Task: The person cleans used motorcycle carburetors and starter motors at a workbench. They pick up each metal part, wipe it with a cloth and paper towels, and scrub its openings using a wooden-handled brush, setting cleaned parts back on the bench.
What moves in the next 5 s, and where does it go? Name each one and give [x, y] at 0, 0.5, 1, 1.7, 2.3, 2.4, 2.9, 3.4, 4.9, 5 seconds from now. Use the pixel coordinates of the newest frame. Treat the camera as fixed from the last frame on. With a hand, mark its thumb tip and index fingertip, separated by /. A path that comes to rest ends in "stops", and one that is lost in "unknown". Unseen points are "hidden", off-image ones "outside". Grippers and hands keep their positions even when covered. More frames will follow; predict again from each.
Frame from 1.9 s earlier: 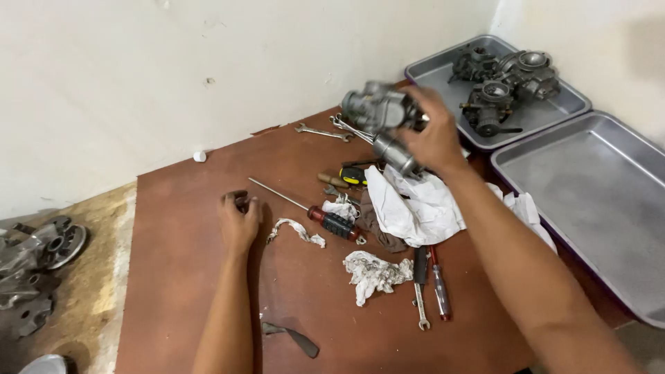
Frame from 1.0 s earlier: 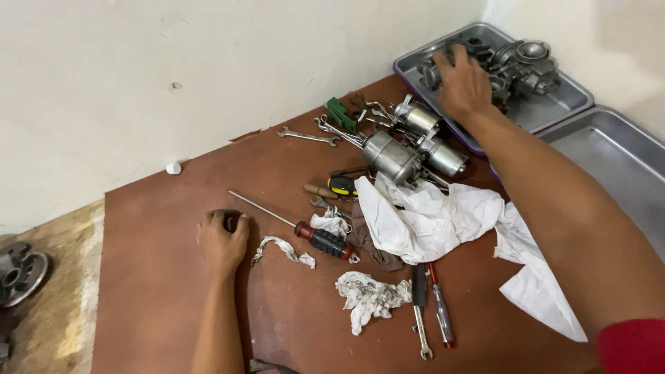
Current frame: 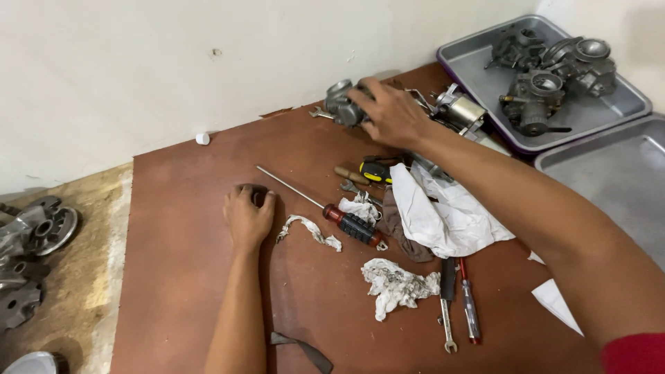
grey metal carburetor: [347, 103] [347, 112] [330, 119] [335, 132] stops
large grey starter motor: [431, 166] [431, 166] [431, 166] [431, 166] [431, 166] [431, 166] [429, 147] [427, 143] [378, 121] [378, 123]
right hand: [367, 119]/[348, 89] [363, 131]/[346, 107] [332, 151]/[330, 145] [376, 123]/[349, 110] [451, 119]/[459, 111] [430, 141]/[438, 137] [419, 168]/[439, 143] [416, 163]/[442, 149] [394, 139]/[407, 125] [441, 134]/[445, 126]

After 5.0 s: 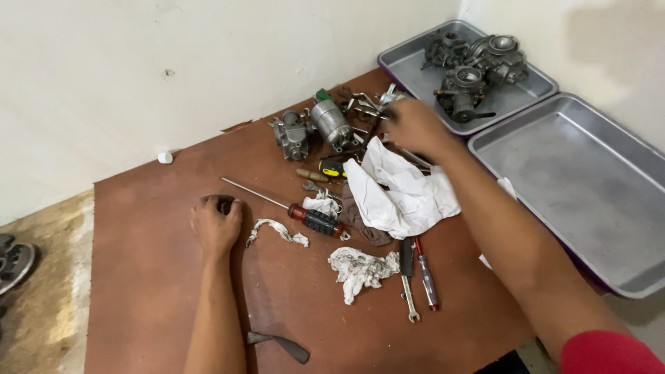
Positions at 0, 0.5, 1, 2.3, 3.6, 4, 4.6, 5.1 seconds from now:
small silver starter motor: [424, 139] [424, 139] [422, 139] [415, 139] [362, 134] [356, 137] [344, 169] [311, 213]
right hand: [388, 127]/[391, 120] [428, 129]/[434, 116] [422, 151]/[430, 133] [423, 158]/[425, 129] [376, 140]/[371, 107] [370, 152]/[367, 116] [354, 191]/[344, 143] [325, 230]/[307, 190]

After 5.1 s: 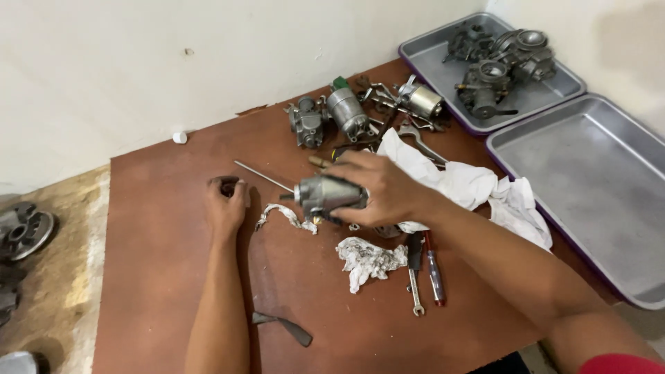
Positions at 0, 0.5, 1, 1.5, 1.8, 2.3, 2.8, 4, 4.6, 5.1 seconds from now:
small silver starter motor: [327, 195] [303, 248] [307, 247] [303, 244] [303, 244] [303, 244] [303, 244] [303, 244] [303, 244] [311, 247]
twisted grey sandpaper strip: [285, 325] [285, 325] [285, 325] [285, 325] [285, 325] [285, 325] [288, 306] [320, 229] [307, 226] [313, 226]
dark folded sandpaper piece: [415, 251] [415, 251] [415, 251] [415, 251] [417, 245] [385, 228] [391, 226] stops
left hand: [241, 181]/[234, 182] [235, 179]/[236, 179] [237, 188]/[242, 187] [243, 194]/[250, 193] [240, 193]/[250, 192] [241, 189]/[249, 189] [240, 188]/[249, 188] [260, 199]/[266, 196] [287, 214]/[292, 206] [319, 274]/[314, 211]
right hand: [340, 215]/[324, 173] [318, 264]/[300, 230] [327, 254]/[302, 219] [386, 213]/[378, 207] [431, 238]/[417, 231] [396, 231]/[396, 224] [315, 314]/[299, 309] [337, 232]/[323, 222] [339, 240]/[318, 224] [340, 242]/[315, 221]

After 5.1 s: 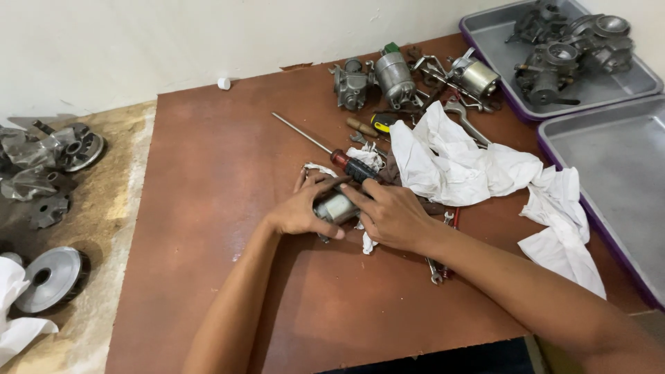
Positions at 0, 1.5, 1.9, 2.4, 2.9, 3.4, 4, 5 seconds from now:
small silver starter motor: [336, 209] [329, 196] [328, 196] [328, 197] [325, 199] [329, 200] [330, 206] [330, 206]
twisted grey sandpaper strip: [342, 187] [333, 198] [333, 198] hidden hidden hidden hidden hidden
left hand: [338, 239]/[343, 179] [340, 221]/[334, 178] [339, 223]/[333, 179] [338, 227]/[329, 179] [339, 229]/[334, 183] [340, 228]/[332, 182] [337, 243]/[333, 174] [333, 251]/[338, 192]
right hand: [364, 211]/[343, 185] [362, 227]/[338, 196] [363, 230]/[340, 199] [366, 207]/[345, 173] [365, 214]/[347, 182] [362, 215]/[344, 186] [361, 239]/[339, 197] [356, 238]/[334, 201]

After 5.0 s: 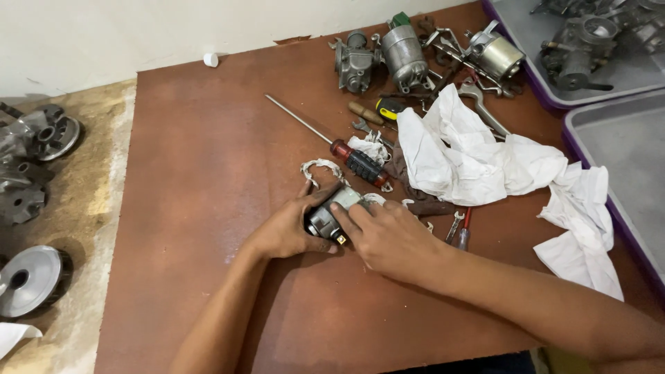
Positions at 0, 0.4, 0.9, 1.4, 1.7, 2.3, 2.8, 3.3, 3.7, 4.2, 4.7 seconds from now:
left hand: [334, 255]/[340, 189] [332, 255]/[332, 183] [334, 254]/[337, 183] [334, 253]/[332, 179] [335, 253]/[331, 179] [337, 254]/[333, 181] [337, 255]/[338, 183] [336, 255]/[339, 182] [334, 254]/[335, 181] [337, 256]/[339, 184] [338, 255]/[328, 176]
right hand: [359, 243]/[336, 203] [352, 230]/[329, 197] [375, 224]/[344, 190] [369, 236]/[341, 204] [371, 220]/[347, 181] [382, 210]/[351, 173] [356, 230]/[338, 198] [358, 232]/[341, 195] [364, 242]/[343, 205] [365, 247]/[340, 202] [357, 261]/[327, 196]

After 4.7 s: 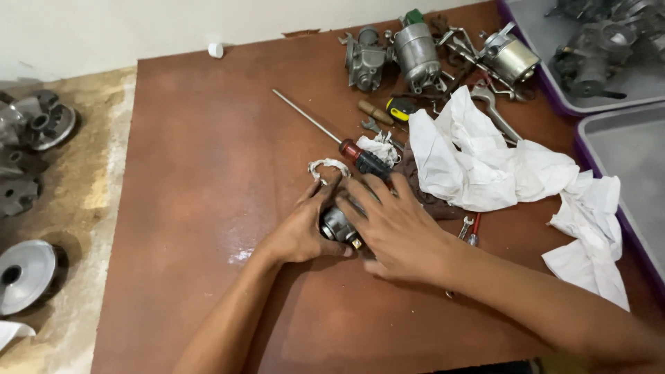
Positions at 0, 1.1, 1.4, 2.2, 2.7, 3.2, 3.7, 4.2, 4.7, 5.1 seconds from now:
small silver starter motor: [342, 218] [355, 213] [354, 218] [355, 214] [356, 216] [357, 212] [356, 213] stops
twisted grey sandpaper strip: hidden hidden hidden hidden hidden hidden [386, 233] [378, 235] [363, 246] [366, 249]
left hand: [349, 256]/[340, 176] [347, 240]/[342, 192] stops
right hand: [369, 263]/[341, 196] [386, 241]/[372, 190] [394, 241]/[378, 199] [379, 267]/[367, 193] [378, 272]/[372, 194] [363, 265]/[372, 174] [356, 266]/[376, 173] [350, 276]/[370, 176] [347, 289]/[363, 195] [349, 297]/[362, 194]

